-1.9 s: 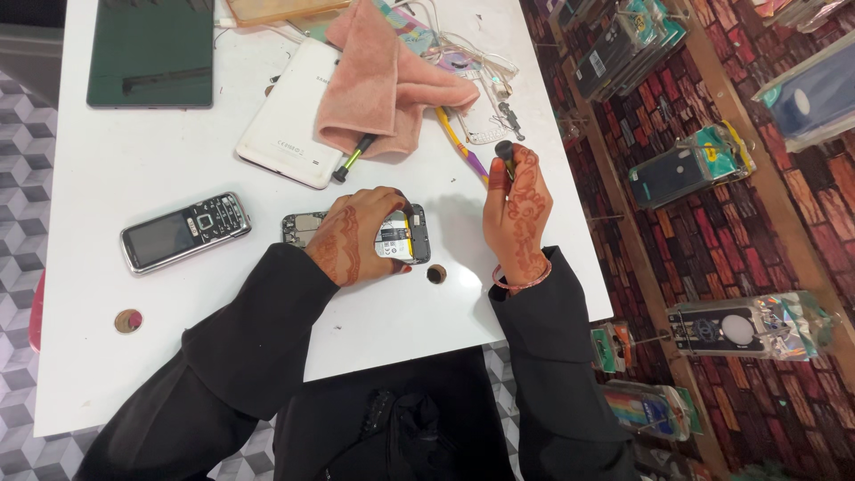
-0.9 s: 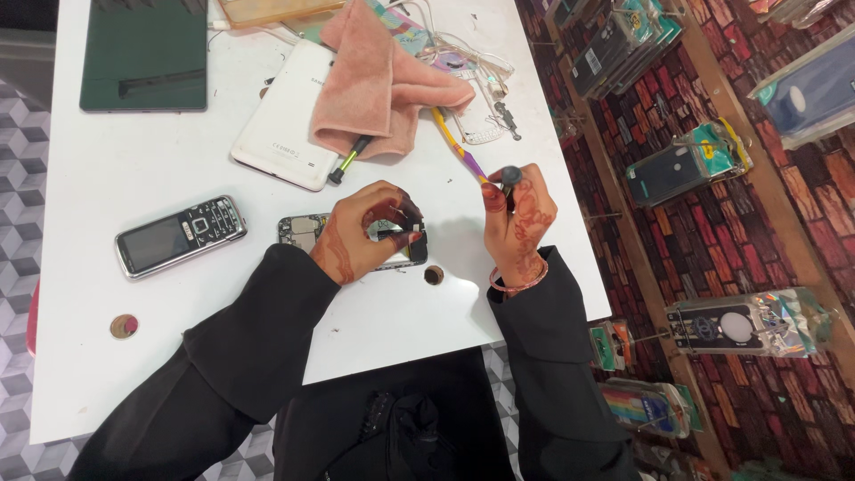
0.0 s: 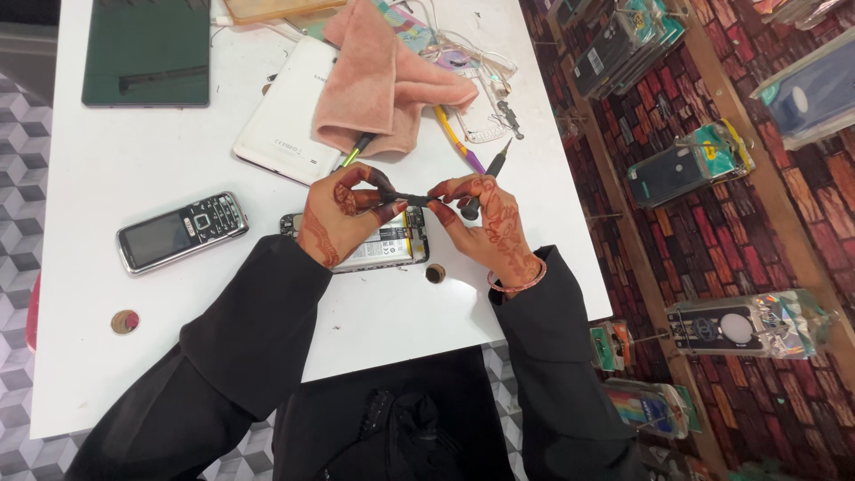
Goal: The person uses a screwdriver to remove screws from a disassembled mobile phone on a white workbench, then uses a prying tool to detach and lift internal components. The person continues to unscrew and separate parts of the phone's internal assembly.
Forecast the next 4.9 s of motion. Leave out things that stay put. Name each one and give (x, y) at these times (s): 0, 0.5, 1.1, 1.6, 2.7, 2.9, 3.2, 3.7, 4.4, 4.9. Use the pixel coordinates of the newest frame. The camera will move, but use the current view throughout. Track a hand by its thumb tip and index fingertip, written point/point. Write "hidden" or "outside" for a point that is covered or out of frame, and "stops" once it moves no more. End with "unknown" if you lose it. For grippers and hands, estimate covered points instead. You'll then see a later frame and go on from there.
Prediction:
black and green precision screwdriver: (490, 175) (506, 164) (494, 167) (491, 165) (499, 169) (497, 169) (495, 169) (492, 170) (489, 170) (469, 169)
small black plastic speaker module: (409, 199) (443, 191) (444, 206) stops
phone circuit board with metal shields: (290, 227) (290, 227) (290, 227) (307, 232) stops
left hand: (397, 211)/(387, 190) (413, 269)/(415, 233) (416, 272)/(414, 249) (424, 267)/(409, 204) (420, 267)/(418, 237) (421, 266)/(419, 234) (422, 267)/(419, 235) (410, 237)/(422, 225) (419, 248)/(425, 214) (416, 239)/(416, 204)
right hand: (431, 204)/(451, 191) (462, 195)/(470, 176) (460, 207)/(464, 184) (457, 208)/(464, 191) (452, 197)/(467, 200) (449, 197)/(467, 199) (447, 197)/(466, 199) (446, 199)/(465, 202) (445, 200)/(466, 201) (441, 230)/(442, 210)

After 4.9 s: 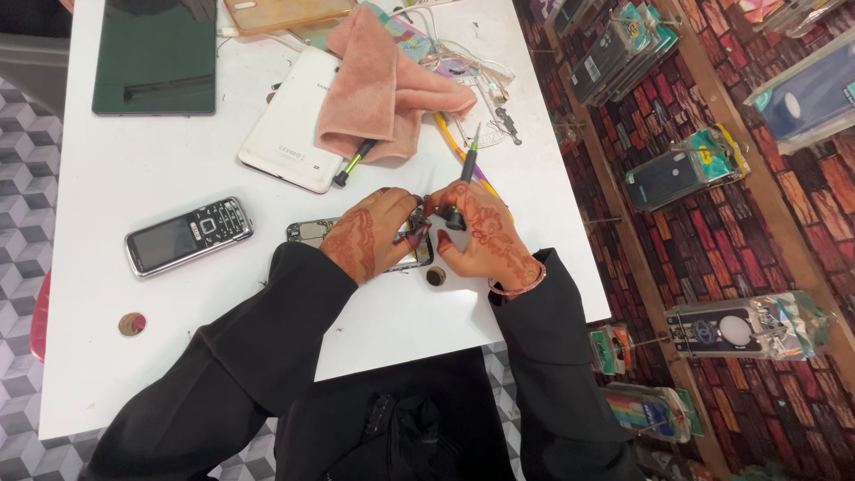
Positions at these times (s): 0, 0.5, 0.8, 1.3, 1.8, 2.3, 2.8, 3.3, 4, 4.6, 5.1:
black and green precision screwdriver: (468, 171) (474, 171) (474, 170) (478, 167) (453, 173) (456, 172) (447, 186) (446, 186) (482, 167) (488, 187) (481, 181)
left hand: (416, 240)/(415, 206) (386, 275)/(378, 195) (355, 284)/(349, 210) (357, 278)/(356, 210) (392, 273)/(387, 198) (406, 280)/(407, 219) (410, 285)/(410, 222) (412, 282)/(410, 221) (413, 276)/(416, 221) (422, 270)/(415, 229) (423, 256)/(417, 229)
right hand: (440, 231)/(441, 211) (434, 211)/(447, 205) (452, 207)/(450, 201) (452, 204)/(451, 196) (430, 237)/(428, 216) (446, 226)/(433, 211) (453, 230)/(441, 229) (451, 229)/(438, 228) (460, 202)/(448, 198) (484, 187)/(475, 180) (464, 178)/(462, 160)

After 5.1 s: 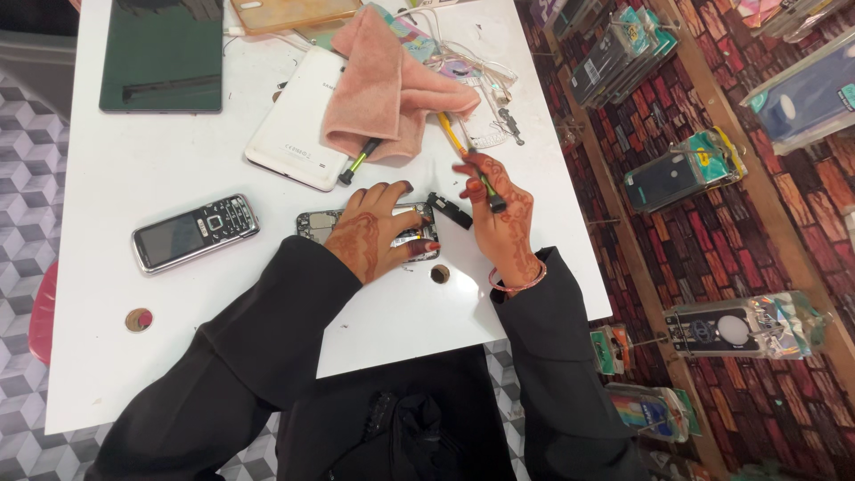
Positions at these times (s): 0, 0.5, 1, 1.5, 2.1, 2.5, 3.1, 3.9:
black and green precision screwdriver: (484, 180) (467, 180) (441, 191) (443, 189) (443, 188) (443, 188) (440, 195) (443, 200)
phone circuit board with metal shields: (318, 226) (318, 235) (319, 245) (329, 238) (330, 237) (331, 234) (364, 204) (386, 219)
left hand: (425, 254)/(418, 227) (384, 214)/(371, 180) (312, 237)/(297, 196) (333, 280)/(331, 203) (333, 277)/(338, 209) (333, 271)/(341, 191) (379, 218)/(380, 198) (409, 223)/(400, 213)
right hand: (466, 176)/(464, 159) (455, 197)/(449, 184) (413, 273)/(415, 199) (418, 266)/(423, 200) (417, 266)/(424, 200) (417, 263)/(426, 198) (411, 248)/(416, 207) (416, 240)/(424, 216)

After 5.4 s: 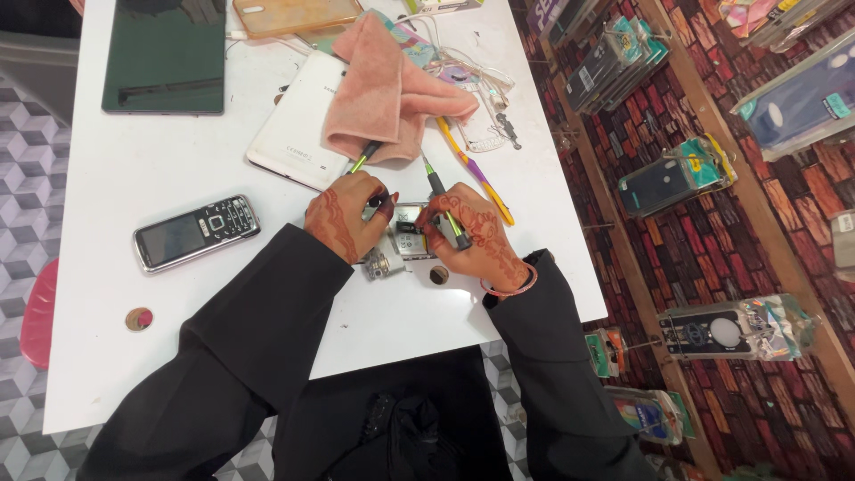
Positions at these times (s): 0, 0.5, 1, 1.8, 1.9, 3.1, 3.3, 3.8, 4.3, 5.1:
black and green precision screwdriver: (444, 200) (426, 238) (338, 359) (396, 445) (400, 453) (412, 184) (417, 177) (395, 186) (420, 171) (402, 191)
phone circuit board with metal shields: (382, 259) (382, 259) (382, 259) (382, 259) (382, 259) (382, 259) (374, 261) (366, 256) (343, 235) (340, 219)
left hand: (389, 205)/(379, 197) (372, 225)/(377, 200) (395, 174)/(392, 172) (396, 155)/(386, 150) (396, 156)/(385, 150) (367, 230)/(362, 208) (363, 286)/(360, 195) (371, 277)/(359, 176) (352, 246)/(333, 173) (334, 246)/(347, 198)
right hand: (431, 230)/(425, 214) (407, 266)/(395, 257) (296, 402)/(301, 401) outside/(351, 480) outside/(357, 479) (386, 237)/(395, 218) (387, 232)/(399, 214) (370, 233)/(371, 210) (384, 206)/(394, 185) (392, 220)/(380, 209)

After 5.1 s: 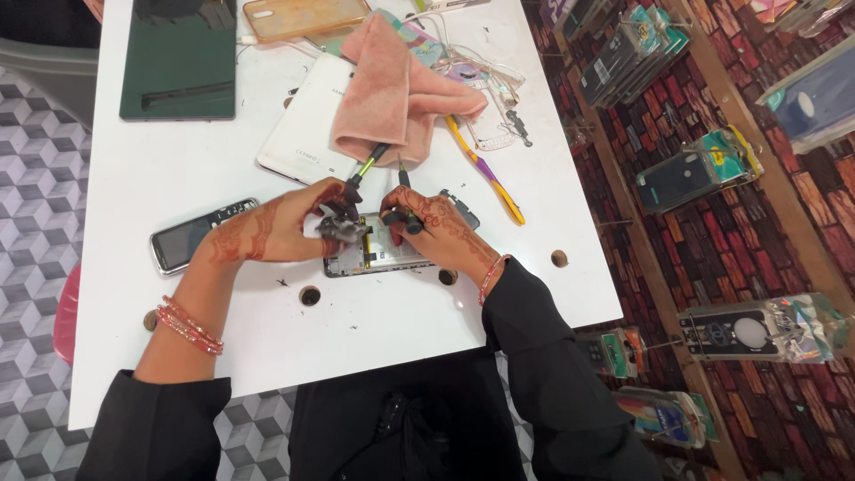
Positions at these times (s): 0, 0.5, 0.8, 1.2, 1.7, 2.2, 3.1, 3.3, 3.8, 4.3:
black and green precision screwdriver: (407, 194) (412, 193) (413, 190) (408, 187) (398, 193) (398, 192) (395, 199) stops
phone circuit board with metal shields: (342, 226) (297, 199) (322, 206) (328, 207) (323, 205) (324, 205) (330, 201) (330, 208) (328, 209) (303, 218)
left hand: (340, 250)/(353, 202) (311, 170)/(289, 168) (344, 228)/(346, 186) (344, 221)/(349, 188) (338, 221)/(340, 178) (343, 222)/(341, 178) (356, 219)/(341, 179) (357, 226)/(349, 185) (355, 234)/(352, 193) (318, 259)/(318, 210)
right hand: (398, 223)/(386, 213) (379, 242)/(388, 213) (383, 225)/(391, 209) (383, 234)/(384, 210) (397, 239)/(368, 219) (378, 242)/(368, 214) (368, 262)/(385, 228) (372, 260)/(392, 237) (377, 274)/(389, 241) (374, 270)/(388, 238)

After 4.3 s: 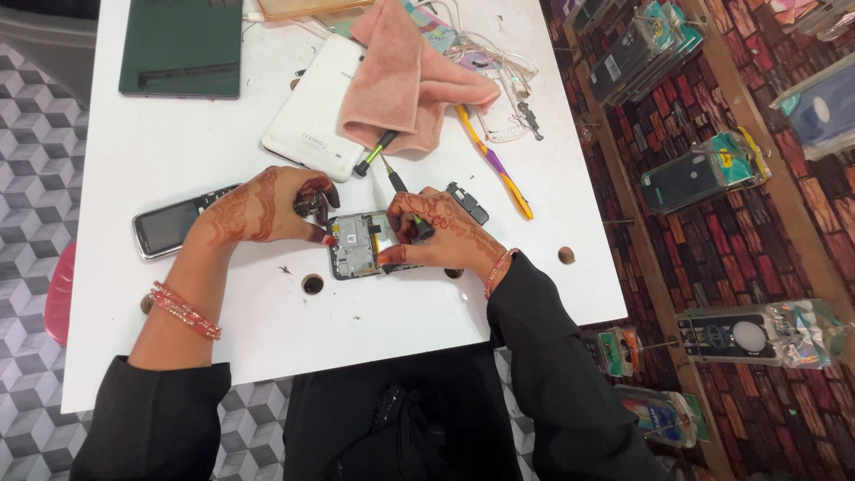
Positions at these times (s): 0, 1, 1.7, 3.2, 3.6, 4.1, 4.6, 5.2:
black and green precision screwdriver: (405, 196) (414, 195) (395, 225) (389, 257) (392, 261) (374, 294) (391, 276) (383, 282)
left hand: (326, 247)/(326, 198) (322, 245)/(332, 198) (333, 253)/(332, 199) (328, 252)/(348, 213) (327, 248)/(332, 219) (331, 245)/(321, 225) stops
right hand: (382, 261)/(398, 229) (388, 238)/(402, 223) (377, 234)/(369, 230) (368, 271)/(377, 258) (369, 273)/(380, 264) (362, 297)/(368, 294) (373, 284)/(382, 278) (362, 292)/(370, 283)

